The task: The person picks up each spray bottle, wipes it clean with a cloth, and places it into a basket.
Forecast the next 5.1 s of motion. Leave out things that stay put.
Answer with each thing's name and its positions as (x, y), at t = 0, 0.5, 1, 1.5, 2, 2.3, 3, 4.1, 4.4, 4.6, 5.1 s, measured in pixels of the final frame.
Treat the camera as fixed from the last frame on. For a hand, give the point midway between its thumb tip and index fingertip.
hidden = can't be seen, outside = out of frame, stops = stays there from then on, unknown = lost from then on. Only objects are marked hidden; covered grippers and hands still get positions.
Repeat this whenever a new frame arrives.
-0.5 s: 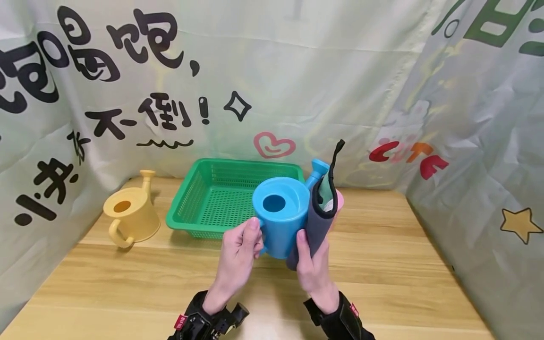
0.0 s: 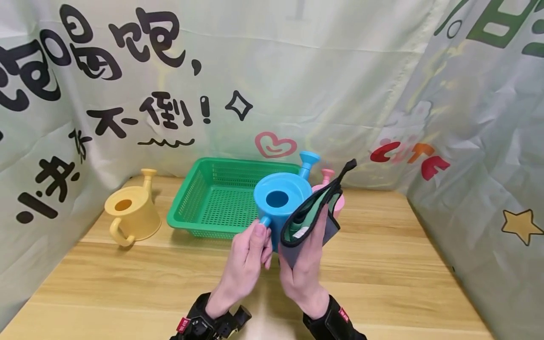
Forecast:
right hand: (306, 227) (301, 223) (303, 221) (295, 229) (305, 220) (289, 235) (303, 220) (301, 227) (290, 241) (289, 240) (296, 234)

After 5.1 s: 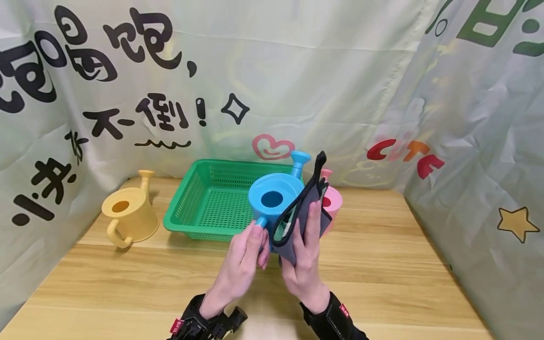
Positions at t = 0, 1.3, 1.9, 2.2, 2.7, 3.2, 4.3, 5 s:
blue watering can: (275, 208) (271, 204) (274, 212) (272, 207) (264, 210) (260, 201) (267, 211) (275, 220)
dark gray and green cloth: (300, 219) (294, 220) (307, 219) (297, 220) (292, 220) (285, 226) (306, 219) (306, 225)
left hand: (268, 240) (267, 235) (264, 242) (261, 240) (251, 236) (249, 236) (255, 240) (269, 245)
right hand: (292, 230) (283, 238) (302, 223) (291, 234) (289, 231) (276, 243) (303, 219) (306, 220)

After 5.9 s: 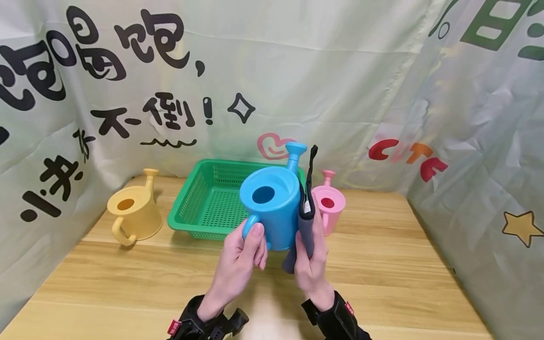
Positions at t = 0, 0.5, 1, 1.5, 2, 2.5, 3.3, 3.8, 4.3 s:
blue watering can: (272, 209) (276, 212) (266, 201) (265, 205) (275, 209) (274, 224) (268, 244) (267, 249) (261, 239)
dark gray and green cloth: (305, 221) (303, 219) (295, 220) (296, 225) (314, 220) (317, 223) hidden hidden (299, 232)
left hand: (266, 240) (272, 241) (265, 233) (255, 234) (252, 236) (239, 220) (239, 220) (248, 213) (239, 210)
right hand: (308, 219) (299, 228) (281, 242) (300, 225) (315, 212) (314, 213) unknown

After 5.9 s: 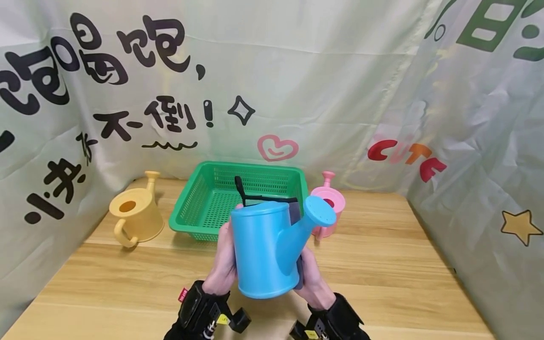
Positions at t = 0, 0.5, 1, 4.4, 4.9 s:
blue watering can: (264, 250) (263, 251) (256, 245) (264, 251) (267, 261)
left hand: (249, 213) (244, 216) (234, 214) (241, 219) (246, 224)

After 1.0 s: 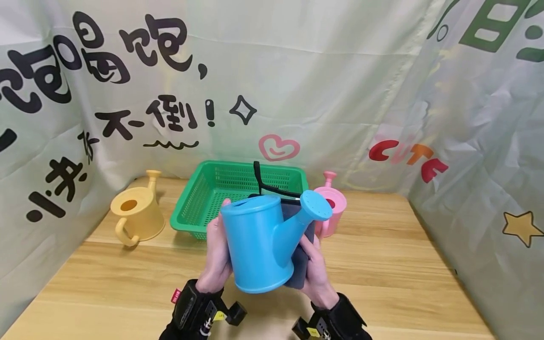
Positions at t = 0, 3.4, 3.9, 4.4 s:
blue watering can: (258, 245) (265, 250) (268, 261) (257, 245)
left hand: (235, 214) (242, 218) (247, 224) (230, 215)

